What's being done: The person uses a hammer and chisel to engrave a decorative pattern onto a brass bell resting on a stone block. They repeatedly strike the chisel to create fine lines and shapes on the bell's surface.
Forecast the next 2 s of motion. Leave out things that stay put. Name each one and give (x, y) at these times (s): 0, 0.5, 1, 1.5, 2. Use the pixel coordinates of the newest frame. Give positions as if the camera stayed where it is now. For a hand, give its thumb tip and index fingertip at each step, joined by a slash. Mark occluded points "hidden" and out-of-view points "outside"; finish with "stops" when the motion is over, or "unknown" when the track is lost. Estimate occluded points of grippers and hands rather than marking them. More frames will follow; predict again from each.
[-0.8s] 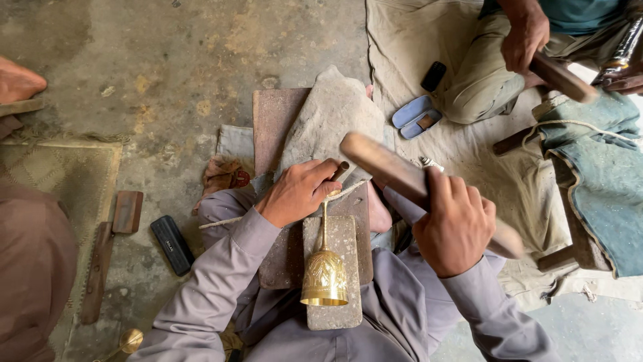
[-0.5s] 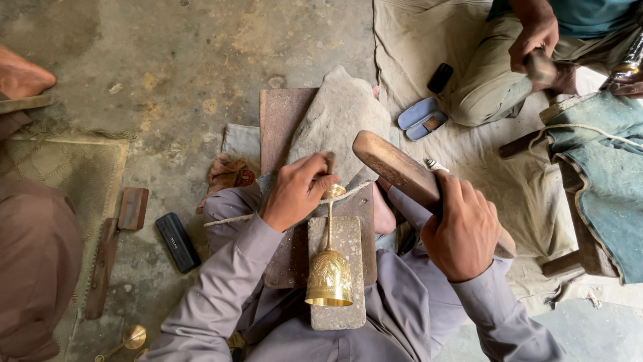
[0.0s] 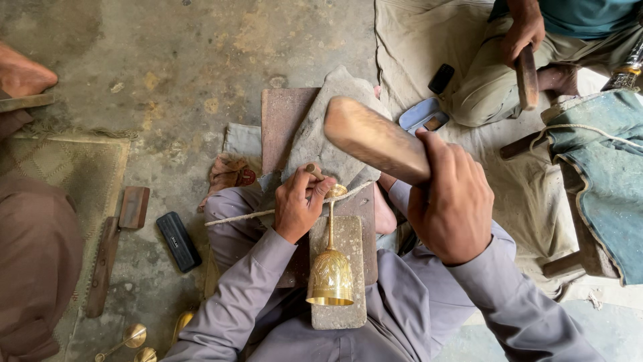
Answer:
long wooden mallet stick: (417, 163) (433, 178) (438, 176) stops
right hand: (425, 182)/(419, 135) (402, 182)/(404, 138) (398, 168)/(395, 139) (392, 171)/(396, 135) (412, 169)/(411, 139)

